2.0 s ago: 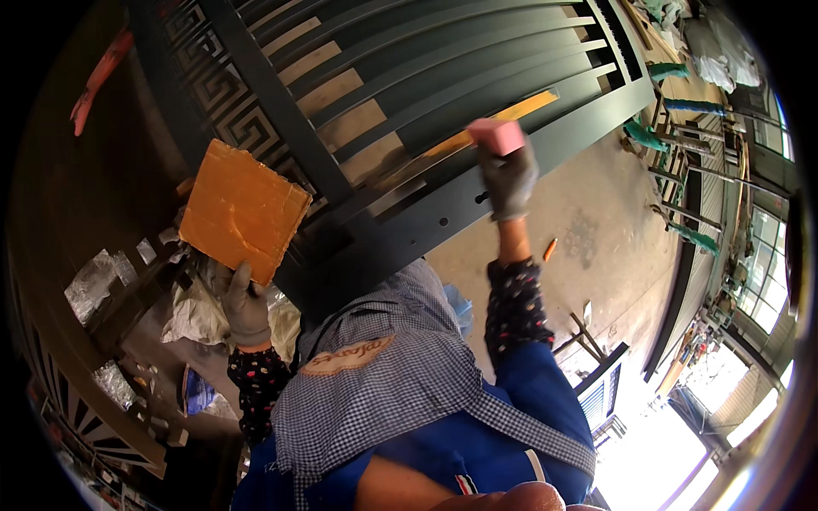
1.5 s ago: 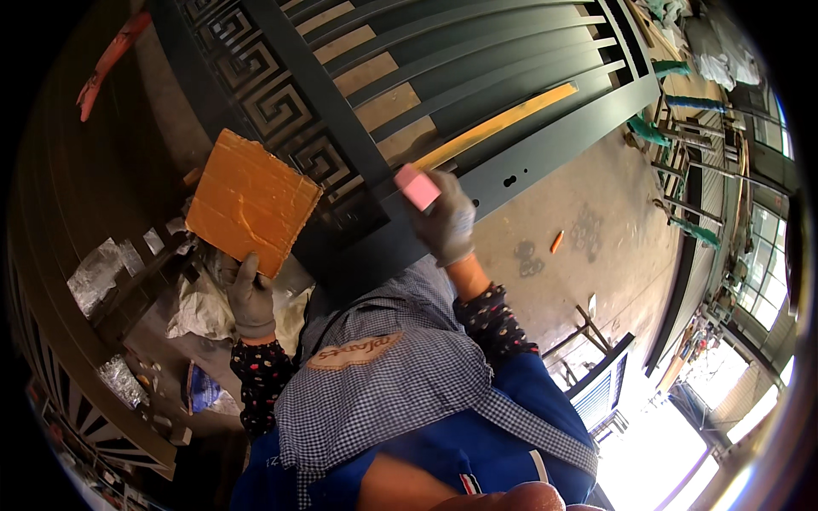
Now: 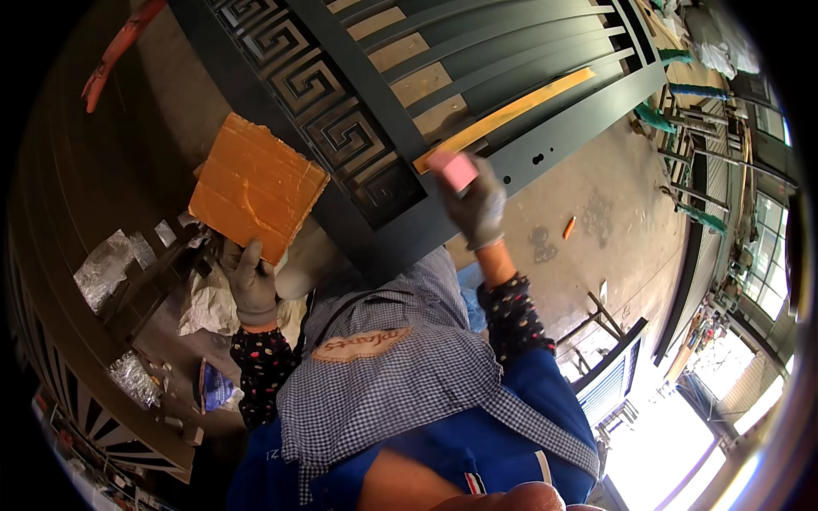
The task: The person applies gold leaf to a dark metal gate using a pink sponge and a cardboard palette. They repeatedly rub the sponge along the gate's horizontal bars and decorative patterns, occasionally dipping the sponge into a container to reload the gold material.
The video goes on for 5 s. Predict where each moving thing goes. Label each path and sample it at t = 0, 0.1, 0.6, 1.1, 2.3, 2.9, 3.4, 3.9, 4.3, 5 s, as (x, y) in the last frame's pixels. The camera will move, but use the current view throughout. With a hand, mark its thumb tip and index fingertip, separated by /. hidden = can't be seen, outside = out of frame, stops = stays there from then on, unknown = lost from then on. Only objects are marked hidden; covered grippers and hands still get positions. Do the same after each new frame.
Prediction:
pink sponge block: (452, 169) (414, 197) (424, 175) (522, 121) (485, 160) (536, 148) (576, 188) (599, 54) (580, 49) (580, 59)
gold-coated cardboard palette: (257, 188) (258, 188) (259, 188) (266, 184) (407, 156) (488, 136) (522, 176) (544, 184) (563, 220) (569, 221)
left hand: (260, 252)/(257, 232) (260, 253)/(255, 231) (262, 249)/(258, 231) (261, 243)/(258, 223) (405, 206)/(400, 188) (500, 178)/(478, 157) (539, 214)/(520, 195) (571, 215)/(552, 205) (595, 233)/(576, 233) (601, 232)/(585, 230)
right hand: (440, 176)/(454, 157) (413, 209)/(417, 183) (417, 185)/(430, 162) (504, 124)/(522, 117) (472, 174)/(478, 146) (533, 159)/(530, 136) (575, 200)/(568, 182) (602, 63)/(589, 54) (583, 52)/(573, 53) (577, 56)/(574, 62)

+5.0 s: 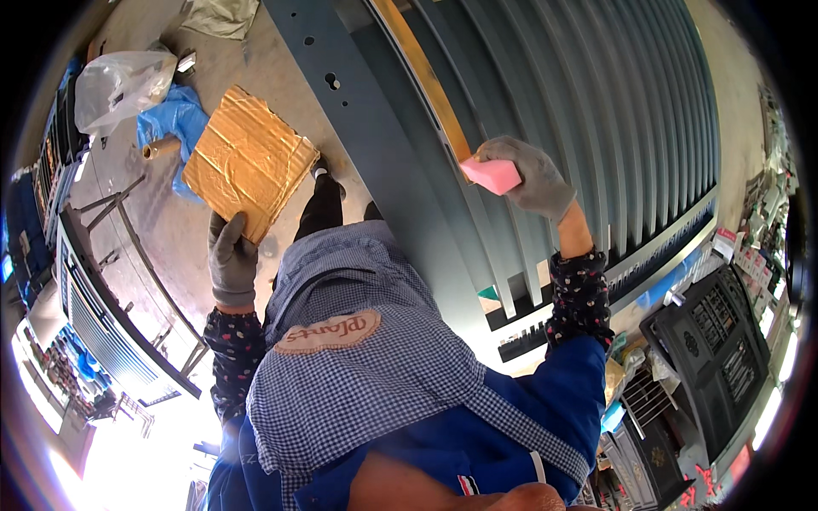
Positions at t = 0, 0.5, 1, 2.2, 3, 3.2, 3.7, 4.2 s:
pink sponge block: (491, 174) (501, 175) (473, 55) outside (510, 157) (447, 45) (507, 211) (500, 199)
left hand: (236, 219)/(240, 195) (252, 230)/(244, 207) (245, 223)/(243, 202) (250, 227)/(245, 206) (247, 225)/(245, 202) (248, 226)/(243, 202) (252, 222)/(247, 204) (256, 226)/(249, 204)
right hand: (493, 175)/(484, 156) (502, 181)/(491, 157) (471, 68)/(462, 45) (435, 3)/outside (509, 157)/(494, 138) (452, 50)/(438, 34) (513, 212)/(496, 194) (506, 193)/(491, 177)

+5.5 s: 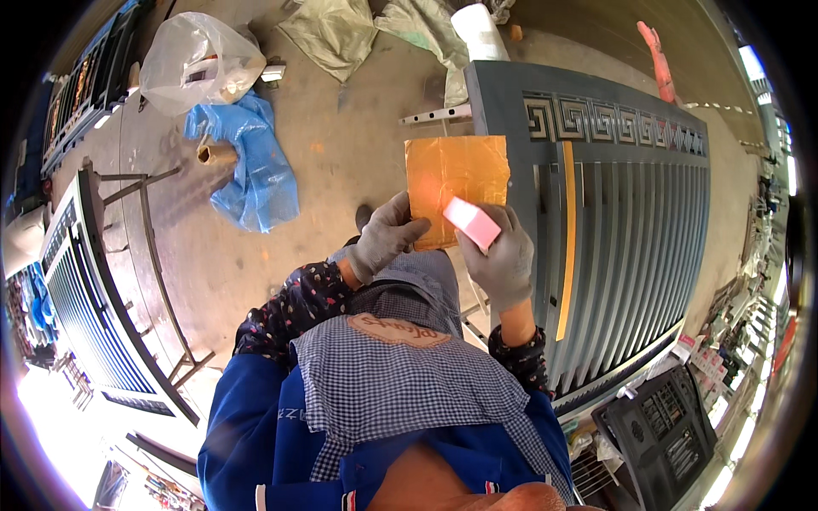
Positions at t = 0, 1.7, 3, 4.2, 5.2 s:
pink sponge block: (472, 224) (556, 243) (572, 192) (562, 146) (551, 265)
gold-coated cardboard palette: (456, 189) (572, 72) (579, 64) (561, 65) (574, 78)
left hand: (428, 225)/(433, 200) (560, 45)/(561, 53) (570, 39)/(568, 48) (532, 30)/(553, 43) (561, 53)/(564, 59)
right hand: (462, 229)/(478, 210) (555, 229)/(554, 246) (567, 175)/(575, 187) (556, 136)/(570, 154) (551, 260)/(553, 274)

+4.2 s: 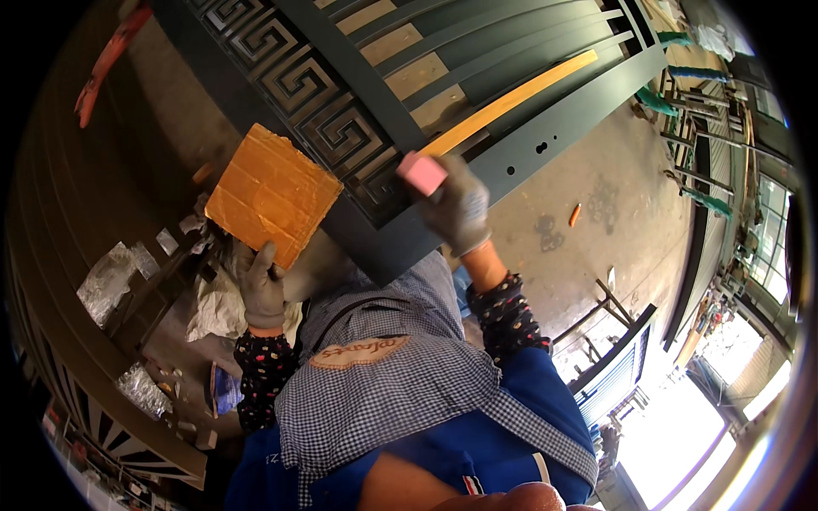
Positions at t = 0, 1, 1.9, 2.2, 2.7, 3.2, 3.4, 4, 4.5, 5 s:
pink sponge block: (422, 174) (538, 108) (508, 124) (480, 126) (558, 85) (575, 72) (542, 87) (415, 180) (395, 217) (546, 276)
gold-coated cardboard palette: (272, 195) (292, 189) (289, 193) (288, 190) (303, 176) (316, 173) (319, 176) (264, 200) (254, 188) (442, 224)
left hand: (273, 258)/(264, 231) (294, 241)/(286, 222) (294, 246)/(285, 226) (291, 242)/(282, 222) (306, 228)/(298, 209) (329, 228)/(313, 205) (330, 228)/(315, 209) (275, 251)/(265, 235) (256, 240)/(252, 219) (418, 276)/(411, 244)
right hand: (413, 186)/(424, 158) (535, 113)/(544, 100) (497, 130)/(510, 113) (476, 135)/(485, 111) (549, 93)/(560, 79) (564, 76)/(574, 68) (531, 96)/(543, 81) (414, 195)/(421, 160) (394, 231)/(402, 200) (540, 291)/(537, 266)

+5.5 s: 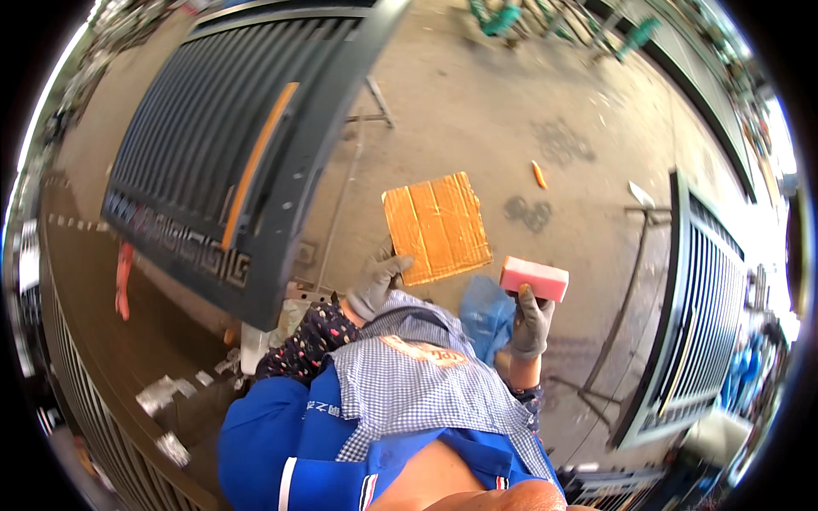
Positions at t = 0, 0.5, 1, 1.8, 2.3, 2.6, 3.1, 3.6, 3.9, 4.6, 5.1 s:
pink sponge block: (534, 280) (551, 346) (604, 336) (639, 101) (674, 87) (698, 89) (720, 107) (750, 151) (760, 168) (765, 219) (765, 263)
gold-coated cardboard palette: (437, 229) (488, 248) (536, 217) (575, 54) (642, 68) (664, 69) (696, 96) (737, 151) (751, 172) (765, 231) (766, 275)
left hand: (409, 260)/(419, 250) (451, 267)/(463, 255) (498, 235)/(504, 218) (554, 45)/(555, 45) (630, 46)/(631, 56) (656, 50)/(655, 58) (693, 81)/(690, 85) (735, 137)/(733, 142) (749, 160)/(748, 164) (764, 221)/(762, 224) (767, 265)/(765, 268)
right hand: (524, 285)/(523, 275) (548, 350)/(547, 337) (599, 340)/(595, 328) (635, 92)/(633, 96) (670, 78)/(673, 85) (694, 81)/(697, 87) (718, 100)/(720, 106) (747, 148)/(751, 152) (758, 167)/(762, 170) (765, 217)/(769, 219) (774, 272)/(777, 275)

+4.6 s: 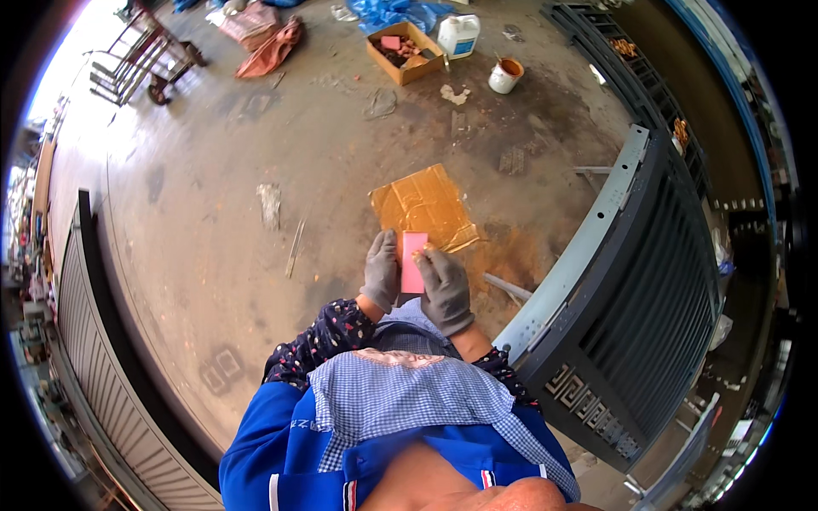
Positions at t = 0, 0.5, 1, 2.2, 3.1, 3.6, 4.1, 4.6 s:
pink sponge block: (414, 262) (438, 108) (474, 53) (479, 77) (478, 78) (478, 78) (481, 81) (489, 79)
gold-coated cardboard palette: (423, 212) (454, 80) (482, 42) (476, 72) (474, 73) (475, 74) (477, 75) (490, 74)
gold-coated stirring stick: (501, 64) (501, 64) (501, 64) (503, 78) (505, 94) (507, 87) (521, 82) (524, 82)
left hand: (387, 229)/(398, 228) (425, 83)/(437, 91) (463, 39)/(469, 45) (466, 72)/(471, 76) (464, 73)/(468, 77) (465, 73)/(468, 78) (468, 75)/(470, 80) (479, 73)/(481, 78)
right hand: (423, 278)/(414, 254) (507, 97)/(511, 76) (533, 66)/(532, 67) (505, 81)/(508, 82) (510, 90)/(511, 92) (509, 85)/(511, 87) (535, 79)/(533, 84) (539, 73)/(538, 83)

